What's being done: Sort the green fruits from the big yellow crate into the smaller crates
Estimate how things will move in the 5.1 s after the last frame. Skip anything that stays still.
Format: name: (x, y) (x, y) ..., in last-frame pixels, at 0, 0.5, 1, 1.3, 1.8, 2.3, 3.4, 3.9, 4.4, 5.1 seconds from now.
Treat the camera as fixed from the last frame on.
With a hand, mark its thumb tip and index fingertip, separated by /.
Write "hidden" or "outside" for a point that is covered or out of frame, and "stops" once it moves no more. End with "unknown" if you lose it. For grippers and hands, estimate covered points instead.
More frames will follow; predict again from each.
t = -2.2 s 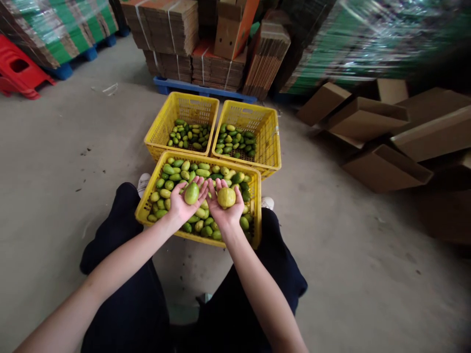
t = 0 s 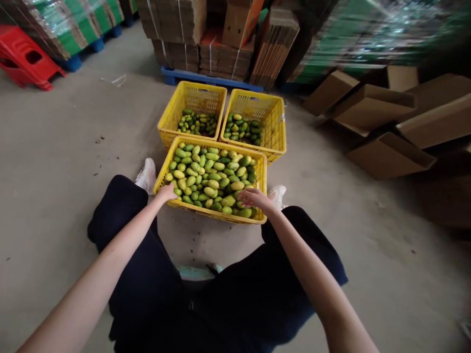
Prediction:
green oval fruit: hidden hidden (255, 194) (254, 194) (253, 198) (247, 192) (237, 155) (236, 154) (233, 157) (238, 159)
yellow-green oval fruit: hidden hidden hidden hidden hidden (211, 194) (217, 154) (222, 159) (220, 157) (223, 160)
left hand: (178, 198)/(174, 188) (207, 194)/(202, 187) (209, 204)/(211, 201) (211, 207)/(213, 204) (202, 208)/(207, 207) (205, 194)/(209, 194) (218, 157)/(216, 154) (225, 165)/(222, 155) (219, 158)/(220, 153) (223, 164)/(222, 153)
right hand: (240, 194)/(240, 192) (223, 188)/(220, 189) (256, 185)/(254, 187) (257, 186)/(254, 187) (254, 189)/(253, 191) (252, 185)/(245, 186) (241, 153)/(239, 156) (233, 162)/(241, 150) (233, 161)/(238, 154) (239, 162)/(243, 154)

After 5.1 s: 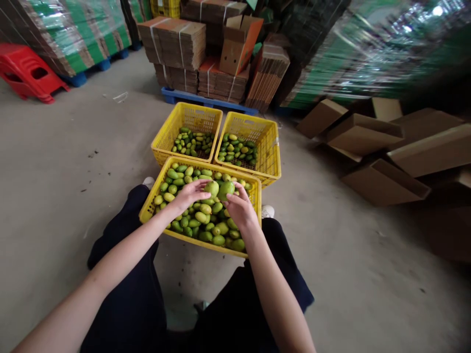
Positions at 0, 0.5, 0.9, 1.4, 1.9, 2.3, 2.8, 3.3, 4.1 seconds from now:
green oval fruit: (227, 190) (226, 195) (227, 200) (226, 203) (233, 202) (229, 202) (223, 203) (223, 207) (229, 214)
yellow-green oval fruit: (211, 189) (202, 192) (201, 191) (200, 197) (206, 194) (201, 191) (203, 189) (194, 189) (199, 207)
left hand: (211, 194)/(211, 181) (208, 184)/(208, 188) (199, 181)/(209, 184) (203, 185)/(208, 191) (204, 185)/(212, 195) (203, 181)/(203, 194) (199, 179)/(207, 185) (191, 178)/(200, 187) (209, 191)/(208, 211)
right hand: (227, 194)/(233, 184) (229, 188)/(226, 190) (233, 184)/(224, 189) (224, 190)/(223, 193) (233, 188)/(229, 191) (228, 187)/(227, 194) (224, 187)/(221, 192) (220, 190)/(220, 196) (227, 189)/(228, 204)

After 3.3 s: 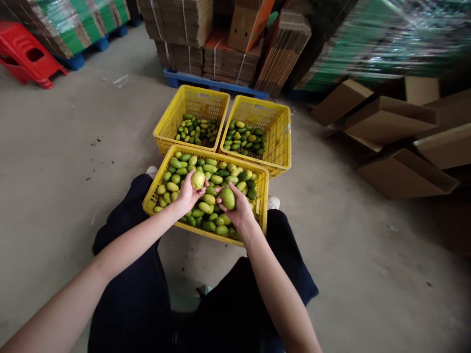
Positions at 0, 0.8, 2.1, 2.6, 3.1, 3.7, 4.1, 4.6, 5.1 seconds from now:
green oval fruit: (228, 198) (235, 206) (232, 187) (228, 186) (229, 184) (234, 188) (234, 186) (234, 189) (227, 193)
yellow-green oval fruit: (198, 179) (202, 199) (212, 177) (211, 183) (212, 182) (207, 181) (203, 181) (200, 182) (195, 183)
left hand: (195, 168)/(204, 178) (213, 182)/(212, 203) (218, 183)/(216, 170) (220, 192)/(215, 178) (220, 192)/(217, 177) (211, 172)/(215, 177) (204, 168)/(208, 174) (206, 170)/(205, 173) (196, 167)/(200, 172)
right hand: (226, 181)/(225, 187) (233, 180)/(233, 196) (233, 182)/(232, 174) (226, 190)/(224, 181) (224, 189)/(227, 180) (235, 177)/(232, 181) (243, 173)/(231, 179) (234, 178)/(234, 182) (231, 175)/(220, 183)

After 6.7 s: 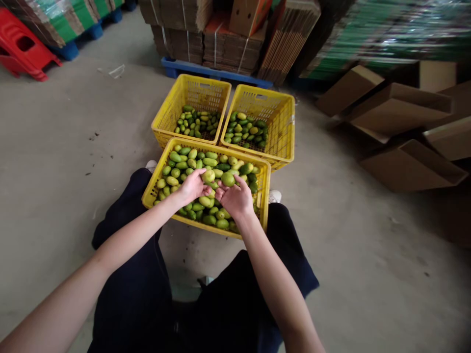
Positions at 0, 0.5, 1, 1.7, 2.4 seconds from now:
left hand: (207, 169)/(211, 177) (216, 175)/(209, 162) (213, 185)/(211, 172) (212, 186)/(210, 172) (203, 171)/(206, 163)
right hand: (231, 174)/(227, 177) (223, 179)/(235, 171) (222, 185)/(225, 173) (219, 185)/(223, 175) (229, 176)/(234, 174)

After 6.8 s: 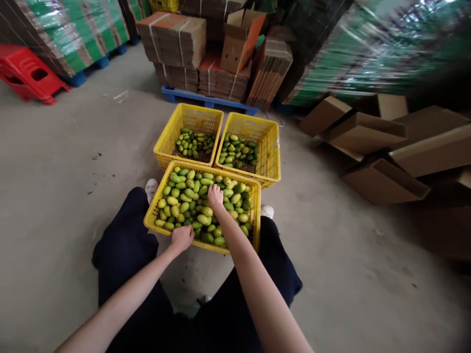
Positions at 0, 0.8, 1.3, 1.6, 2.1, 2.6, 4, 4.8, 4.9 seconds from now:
olive-yellow oval fruit: hidden (275, 196) (288, 198) (280, 198) (279, 199) (268, 195) (227, 191) stops
bright green oval fruit: hidden hidden hidden hidden hidden (219, 190) (210, 188) stops
left hand: (192, 231)/(192, 234) (221, 205)/(225, 207) (241, 191)/(242, 187) (240, 198)/(245, 188) (250, 201)/(251, 197) (218, 180)/(228, 184) (214, 190)/(210, 188) (215, 197)/(215, 183) (216, 197)/(215, 183)
right hand: (212, 192)/(207, 189) (285, 188)/(280, 186) (295, 189)/(288, 188) (284, 189)/(281, 189) (284, 190)/(280, 192) (277, 190)/(266, 187) (229, 192)/(231, 188) (224, 196)/(225, 186) (224, 196)/(225, 186)

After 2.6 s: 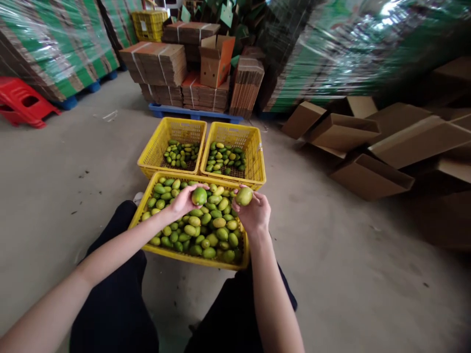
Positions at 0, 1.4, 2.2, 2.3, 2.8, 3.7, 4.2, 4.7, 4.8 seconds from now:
olive-yellow oval fruit: (244, 196) (205, 197) (204, 197) (204, 196) (205, 198) (203, 203) (205, 206) (210, 209) (209, 210)
bright green oval fruit: (199, 196) (188, 195) (190, 196) (190, 197) (191, 198) (182, 197) (181, 200) stops
left hand: (197, 186)/(207, 190) (192, 196)/(190, 195) (194, 203)/(193, 189) (195, 204)/(193, 189) (195, 204)/(196, 190) (181, 187)/(188, 186) (183, 188)/(187, 192) stops
right hand: (252, 191)/(242, 188) (206, 197)/(210, 193) (202, 201)/(202, 191) (203, 201)/(202, 191) (205, 203)/(202, 192) (206, 198)/(202, 193) (206, 193)/(201, 198) (207, 192)/(205, 202) (206, 192)/(204, 204)

